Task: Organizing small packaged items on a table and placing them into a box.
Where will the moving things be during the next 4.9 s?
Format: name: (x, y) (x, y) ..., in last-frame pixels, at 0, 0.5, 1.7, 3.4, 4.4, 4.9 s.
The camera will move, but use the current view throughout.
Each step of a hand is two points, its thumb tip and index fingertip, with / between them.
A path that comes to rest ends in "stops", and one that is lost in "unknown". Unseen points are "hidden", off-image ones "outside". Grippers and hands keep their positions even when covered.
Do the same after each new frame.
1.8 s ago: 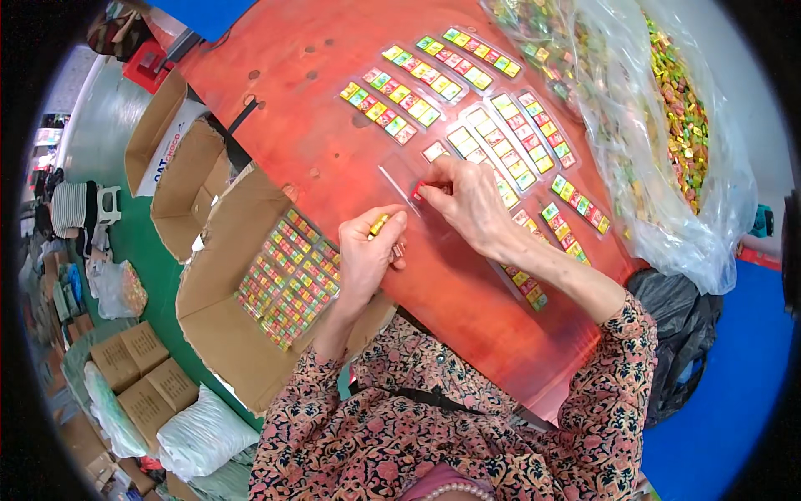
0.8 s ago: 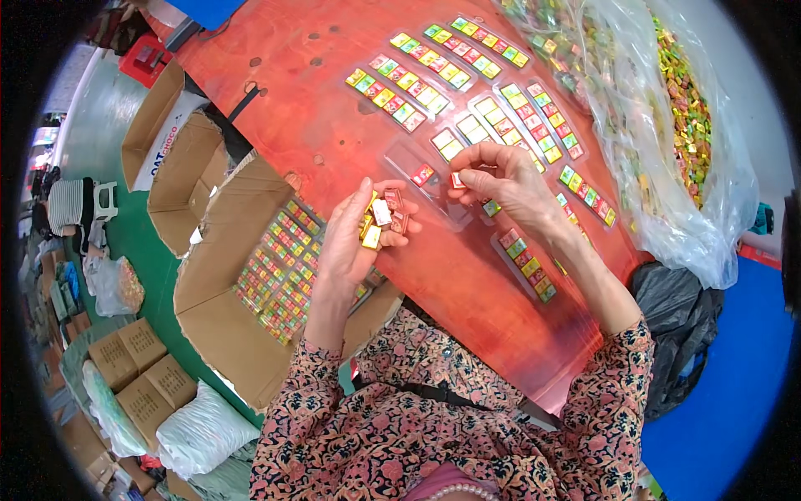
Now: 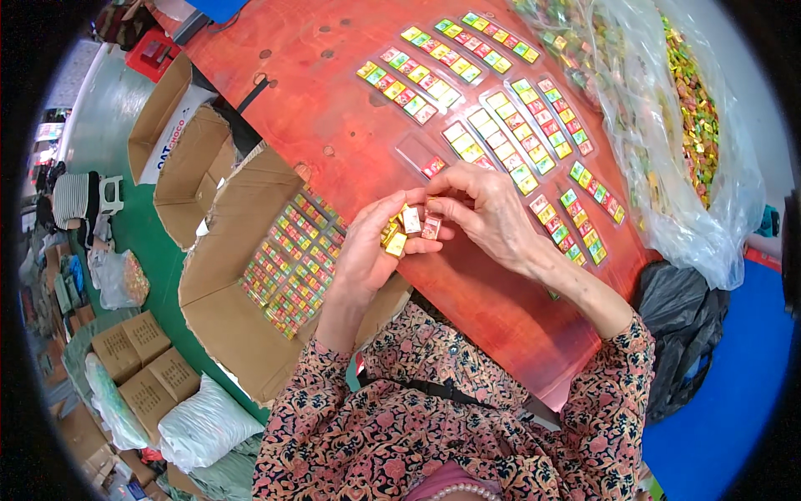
handful of wrapped candies: (409, 227) (385, 193) (399, 182) (409, 189) stops
red wrapped candy: hidden hidden hidden hidden (476, 167) (455, 206)
left hand: (395, 188)/(429, 195) (401, 175)/(416, 173) (413, 178)/(413, 164) (420, 184)/(416, 164) (415, 181)/(418, 163) (408, 183)/(415, 164)
right hand: (434, 203)/(434, 197) (458, 208)/(450, 197) (587, 147)/(589, 134) (435, 156)/(435, 147) (468, 173)/(464, 161) (459, 219)/(458, 199)

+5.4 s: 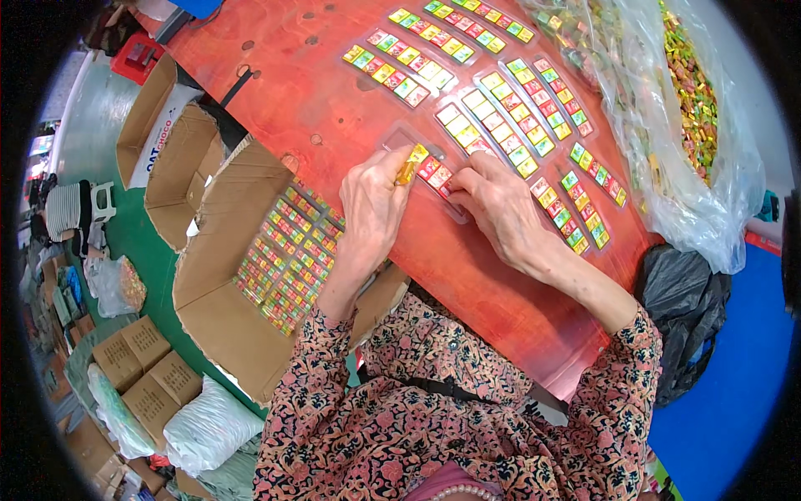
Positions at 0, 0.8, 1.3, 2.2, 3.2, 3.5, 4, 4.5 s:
handful of wrapped candies: (405, 173) (383, 171) (375, 175) (376, 185) (377, 193) (377, 196) hidden hidden
green wrapped candy: hidden hidden hidden (488, 120) (407, 155) (414, 155) stops
left hand: (404, 168)/(411, 147) (398, 164)/(394, 149) (390, 166)/(386, 151) (394, 173)/(390, 157) (395, 172)/(391, 158) (396, 170)/(392, 156) (405, 169)/(401, 153) (411, 168)/(407, 154)
right hand: (464, 198)/(466, 188) (707, 153)/(705, 147) (691, 153)/(692, 147) (505, 120)/(499, 107) (414, 146)/(405, 140) (417, 147)/(410, 140) (437, 162)/(440, 154) (441, 170)/(442, 161)

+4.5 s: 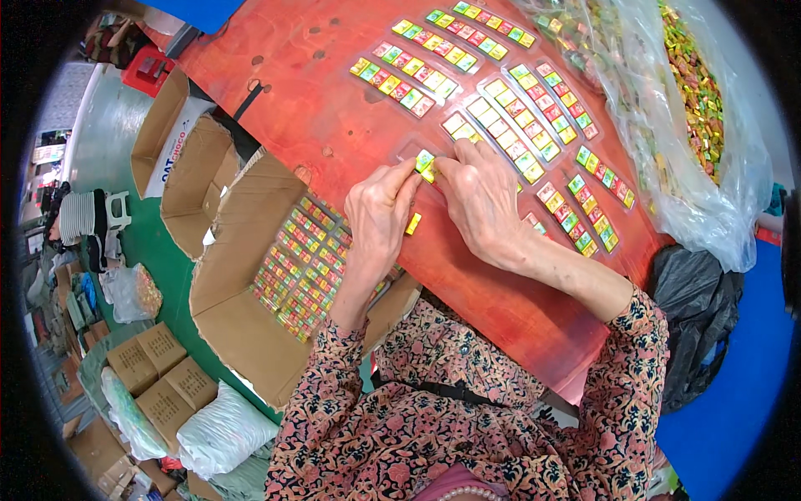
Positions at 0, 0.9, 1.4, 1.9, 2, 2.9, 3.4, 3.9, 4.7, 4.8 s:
handful of wrapped candies: hidden (371, 200) (361, 204) (382, 199) (384, 198) (395, 274) (411, 255) (413, 245) (409, 238) (409, 239)
yellow wrapped candy: (413, 223) (414, 223) (410, 187) (407, 156) stops
pink wrapped candy: hidden hidden hidden hidden hidden (404, 259) (494, 212) (475, 207) (476, 214) (475, 222)
left hand: (417, 176)/(412, 163) (360, 161)/(387, 160) (334, 164)/(375, 161) (383, 169)/(393, 167) (385, 169)/(395, 167) (385, 237)/(412, 231) (414, 220)/(441, 214) (420, 207)/(440, 202) (394, 198)/(437, 199) (392, 198)/(438, 199)
right hand: (446, 177)/(447, 168) (429, 210)/(432, 194) (427, 186)/(425, 175) (415, 151)/(413, 143) (416, 149)/(413, 141) (422, 277)/(418, 257) (496, 207)/(500, 198) (482, 196)/(485, 184) (479, 220)/(482, 204) (478, 229)/(482, 214)

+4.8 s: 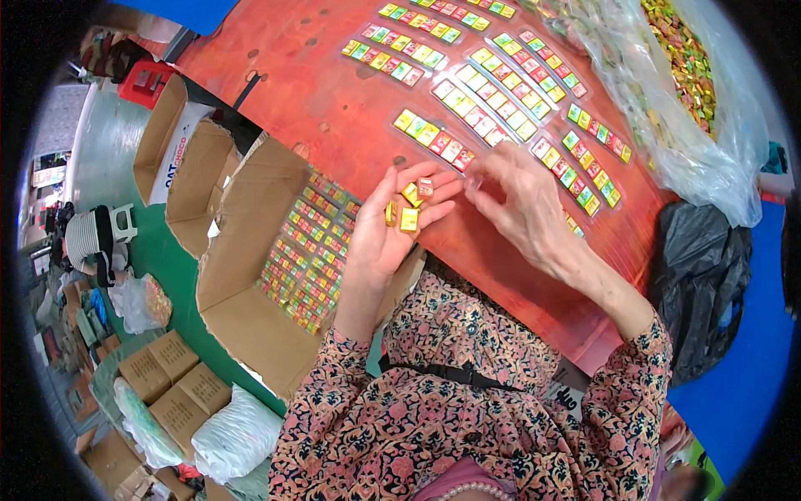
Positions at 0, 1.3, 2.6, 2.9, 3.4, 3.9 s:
handful of wrapped candies: (409, 205) (412, 170) (368, 158) (366, 140) (365, 134) (366, 132)
pink wrapped candy: (473, 182) (482, 216) stops
left hand: (390, 166)/(435, 165) (403, 152)/(418, 144) (395, 139)/(402, 134) (389, 129)/(385, 120) (386, 124)/(382, 125) (387, 124)/(385, 127)
right hand: (477, 190)/(479, 174) (492, 197)/(484, 174) (493, 180)/(495, 170) (475, 162)/(475, 148) (426, 128)/(421, 113) (418, 132)/(415, 117)

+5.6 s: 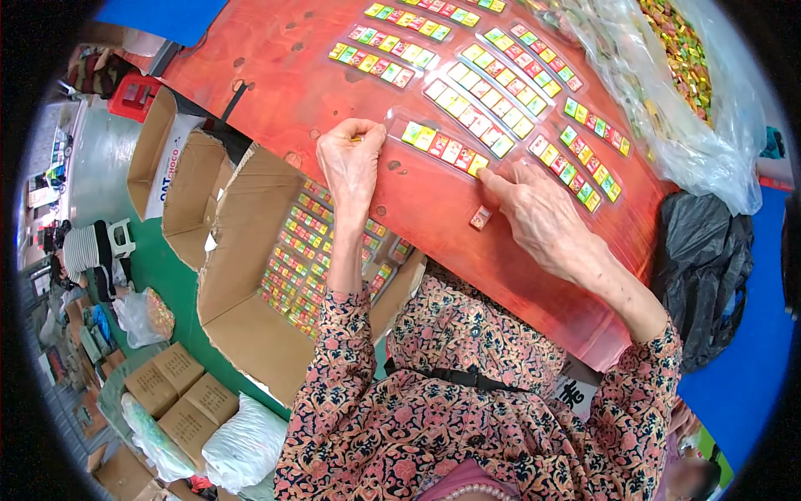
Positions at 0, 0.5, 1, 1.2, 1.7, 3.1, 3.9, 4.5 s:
handful of wrapped candies: (357, 138) (357, 138) (358, 138) (357, 138) (355, 140) (430, 217) (407, 213) (439, 238)
green wrapped candy: (412, 133) (400, 126) (406, 116) stops
right hand: (511, 198)/(493, 178) (493, 184)/(480, 167) (485, 159)/(488, 158) (485, 161)/(491, 156) (479, 196)/(490, 185) (460, 226)/(462, 202) (471, 255)/(475, 243) (467, 240)/(470, 218)

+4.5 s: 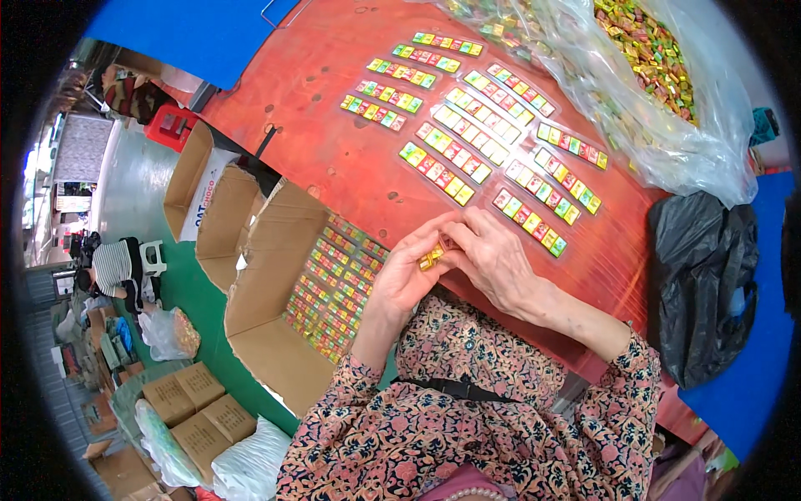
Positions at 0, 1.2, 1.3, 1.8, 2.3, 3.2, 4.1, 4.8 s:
handful of wrapped candies: (432, 257) (445, 260) (446, 259) (474, 220) hidden hidden hidden hidden
clear tray filled with candies: (567, 180) (567, 180) (567, 180) (567, 180) (567, 180) (562, 176) (569, 141) (570, 161)
clear tray filled with candies: (572, 145) (572, 145) (572, 145) (572, 145) (572, 145) (572, 145) (567, 145) (565, 168)
left hand: (431, 231)/(449, 215) (427, 215)/(472, 213) (431, 215)/(473, 215) (431, 200)/(489, 200) (497, 257)/(499, 220) (512, 275)/(522, 222) (512, 275)/(523, 222) (522, 264)/(532, 209)
right hand: (453, 256)/(453, 236) (458, 274)/(452, 241) (460, 275)/(453, 246) (483, 230)/(474, 204) (677, 76)/(684, 72) (579, 185)/(583, 178) (585, 142)/(588, 137) (584, 159)/(591, 165)

